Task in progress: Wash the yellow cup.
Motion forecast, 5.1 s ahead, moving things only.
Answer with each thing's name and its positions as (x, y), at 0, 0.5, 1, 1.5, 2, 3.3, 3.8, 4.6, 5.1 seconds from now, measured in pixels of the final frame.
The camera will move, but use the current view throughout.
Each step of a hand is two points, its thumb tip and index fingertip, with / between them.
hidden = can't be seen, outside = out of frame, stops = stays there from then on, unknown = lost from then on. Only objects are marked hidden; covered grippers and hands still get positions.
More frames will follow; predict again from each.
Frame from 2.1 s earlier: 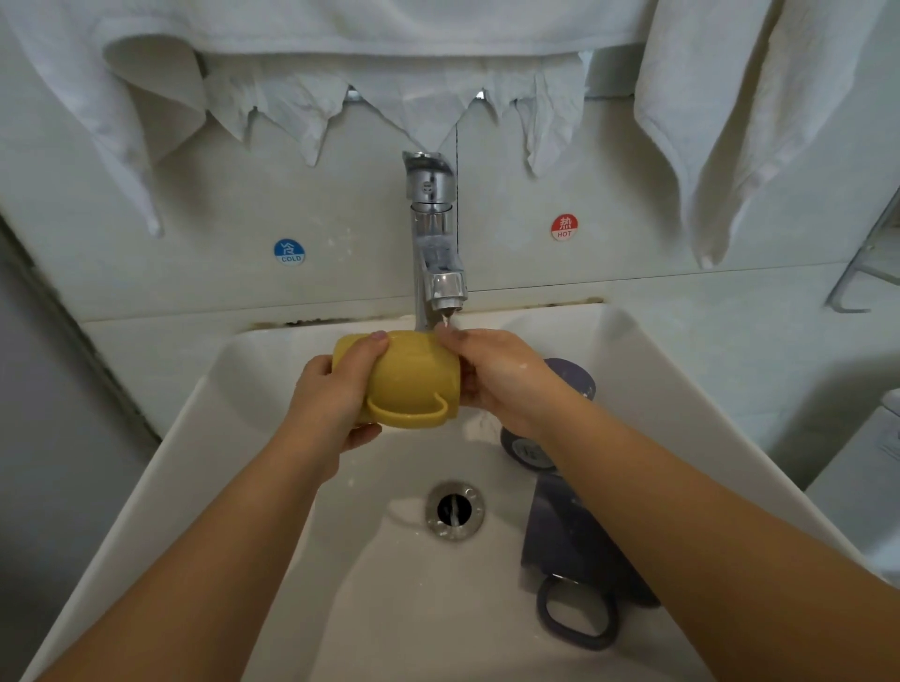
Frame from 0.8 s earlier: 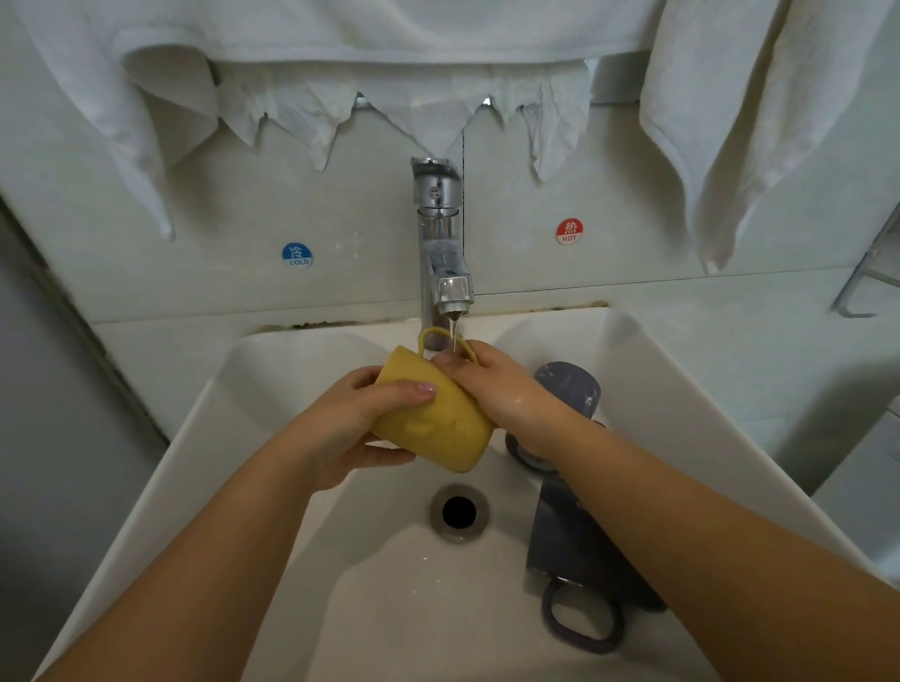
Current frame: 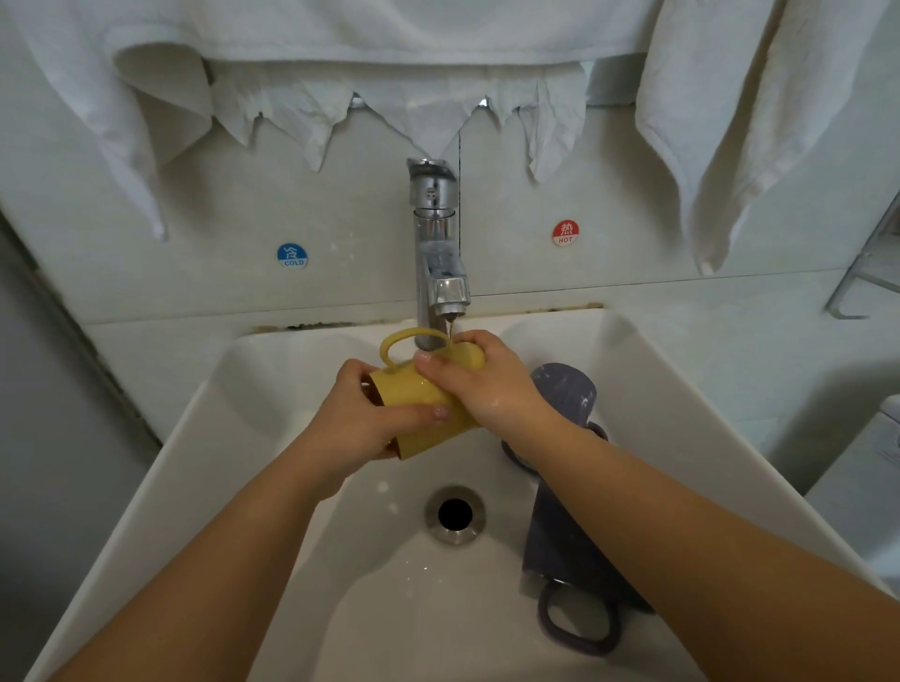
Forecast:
left hand: (446, 407)/(398, 371) (432, 396)/(402, 377) (423, 411)/(395, 371) (441, 431)/(400, 366) (395, 363)/(409, 376) (436, 387)/(403, 348) (438, 407)/(404, 343) (431, 384)/(406, 361) (451, 408)/(405, 354)
right hand: (417, 344)/(443, 328) (433, 323)/(446, 317) (435, 336)/(436, 336) (446, 348)/(438, 371) (419, 349)/(415, 337) (452, 336)/(452, 353) (446, 344)/(445, 367) (434, 335)/(443, 336) (429, 330)/(447, 333)

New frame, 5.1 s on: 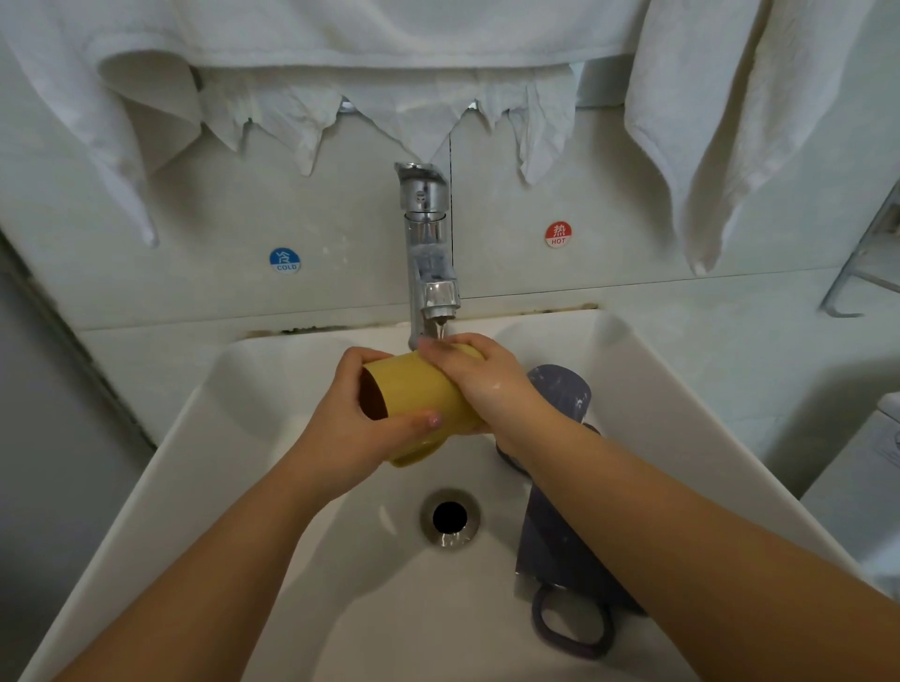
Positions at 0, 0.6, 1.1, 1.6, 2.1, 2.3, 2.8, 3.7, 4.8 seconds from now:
yellow cup: (423, 395) (430, 400) (440, 406) (464, 393) (457, 393) (453, 392) (441, 389) (494, 389) (496, 373)
left hand: (443, 411)/(397, 357) (442, 430)/(413, 347) (418, 354)/(416, 364) (442, 329)/(457, 362) (407, 345)/(412, 336) (425, 336)/(421, 324) (406, 337)/(389, 321) (430, 329)/(448, 372) (438, 334)/(443, 345)
right hand: (421, 333)/(440, 336) (432, 337)/(440, 360) (429, 366)/(439, 361) (470, 343)/(456, 375) (432, 335)/(468, 347) (444, 327)/(466, 346) (440, 327)/(450, 348) (463, 327)/(496, 343) (468, 317)/(511, 306)

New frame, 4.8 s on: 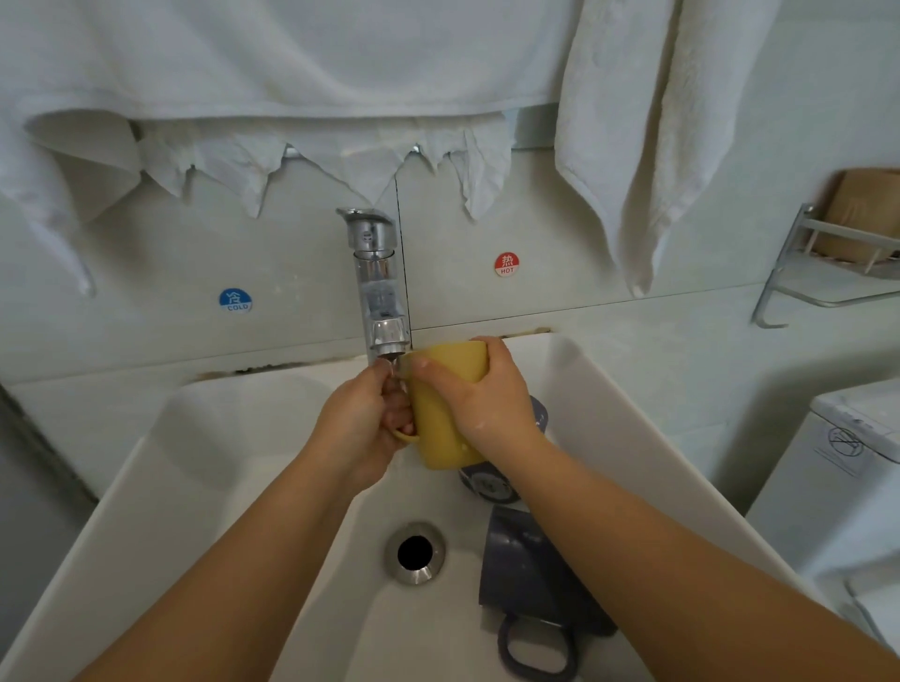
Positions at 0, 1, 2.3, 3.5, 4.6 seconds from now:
yellow cup: (451, 404) (433, 426) (394, 423) (354, 414) (369, 418)
left hand: (393, 367)/(397, 379) (417, 368)/(417, 388) (414, 474)/(392, 374) (360, 470)/(346, 386) (370, 472)/(354, 377)
right hand: (420, 350)/(464, 336) (442, 368)/(429, 406) (410, 387)/(412, 400) (382, 439)/(374, 435) (406, 405)/(400, 427)

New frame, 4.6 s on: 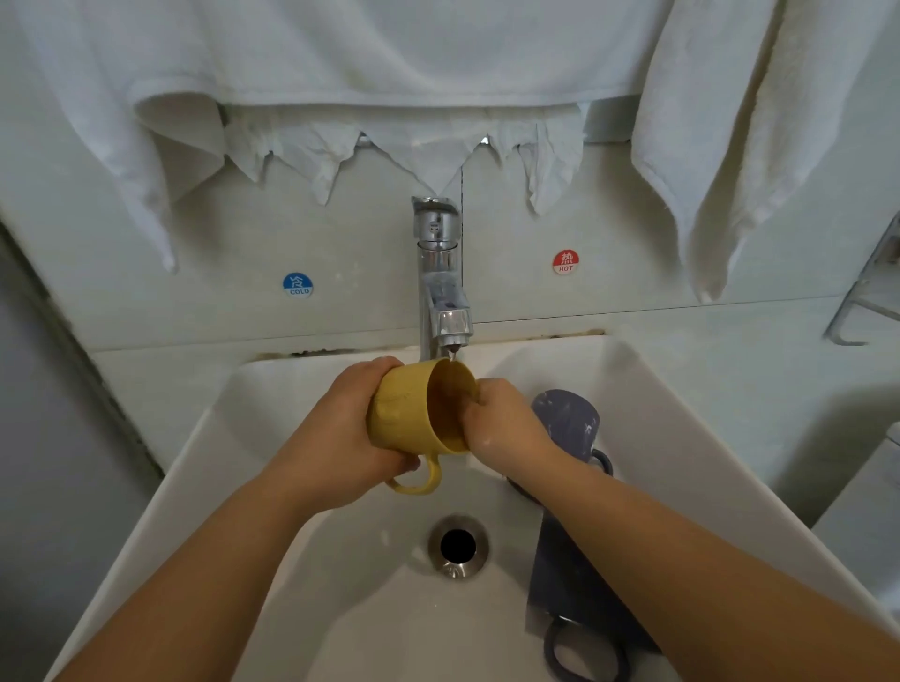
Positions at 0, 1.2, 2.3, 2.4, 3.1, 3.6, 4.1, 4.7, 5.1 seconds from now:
yellow cup: (422, 408) (426, 403) (417, 397) (413, 399) (420, 410) (407, 413) (409, 421) (411, 403) (405, 405)
left hand: (422, 462)/(411, 366) (430, 457)/(415, 373) (423, 455)/(392, 352) (429, 462)/(393, 372) (394, 383)/(407, 398) (397, 392)/(401, 402) (382, 380)/(400, 422) (385, 377)/(404, 404) (381, 375)/(393, 389)
right hand: (458, 398)/(452, 420) (443, 448)/(444, 440) (439, 430)/(432, 425) (444, 425)/(435, 425) (468, 419)/(447, 433) (456, 401)/(446, 413) (450, 396)/(439, 408) (451, 415)/(445, 422) (439, 421)/(437, 428)

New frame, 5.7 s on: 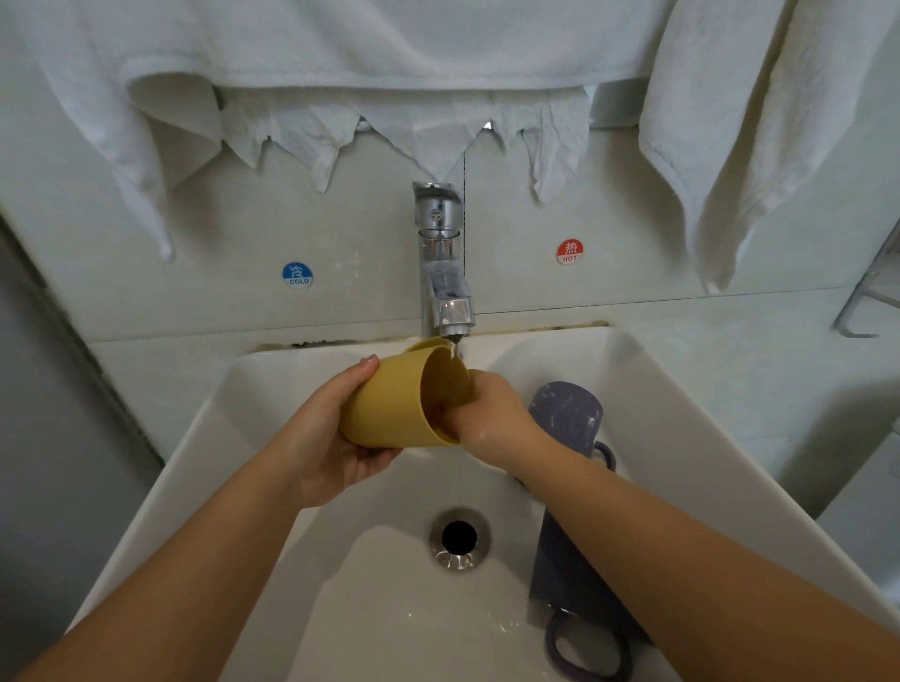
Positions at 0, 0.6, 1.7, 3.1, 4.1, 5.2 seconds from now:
left hand: (383, 359)/(393, 382) (385, 364)/(398, 420) (376, 368)/(394, 401) (356, 356)/(374, 369) (370, 366)/(402, 430) (381, 373)/(414, 435)
right hand: (440, 406)/(434, 411) (453, 388)/(441, 400) (439, 451)/(438, 448) (414, 432)/(424, 444) (435, 371)/(439, 405) (439, 425)/(400, 431)

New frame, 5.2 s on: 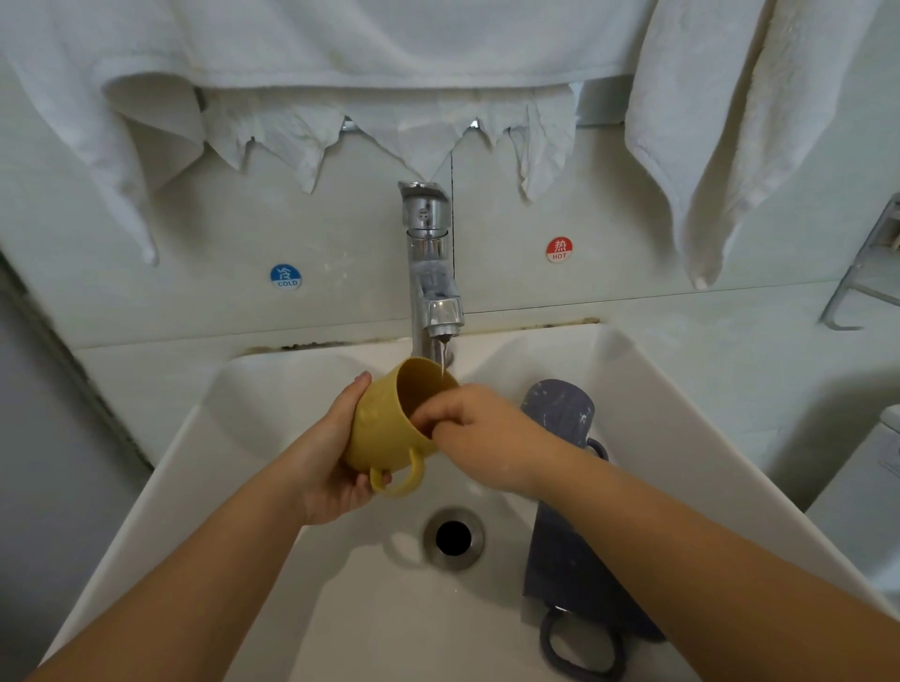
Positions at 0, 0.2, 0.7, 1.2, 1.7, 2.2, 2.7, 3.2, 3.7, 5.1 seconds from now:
yellow cup: (398, 415) (400, 416) (403, 408) (407, 428) (415, 422) (435, 431) (437, 423) (434, 430) (427, 439) (438, 421)
left hand: (372, 375)/(406, 436) (372, 373)/(397, 429) (366, 367)/(385, 414) (392, 383)/(396, 445) (401, 400)/(420, 415) (444, 491)/(440, 399) (444, 478)/(433, 392) (443, 488)/(435, 397) (434, 497)/(444, 403) (453, 473)/(439, 391)
right hand: (430, 426)/(391, 432) (420, 482)/(374, 468) (419, 474)/(387, 455) (441, 487)/(429, 471) (407, 429)/(412, 442) (440, 487)/(449, 486) (449, 479)/(440, 481) (433, 487)/(419, 477) (443, 478)/(443, 490) (457, 471)/(459, 478)

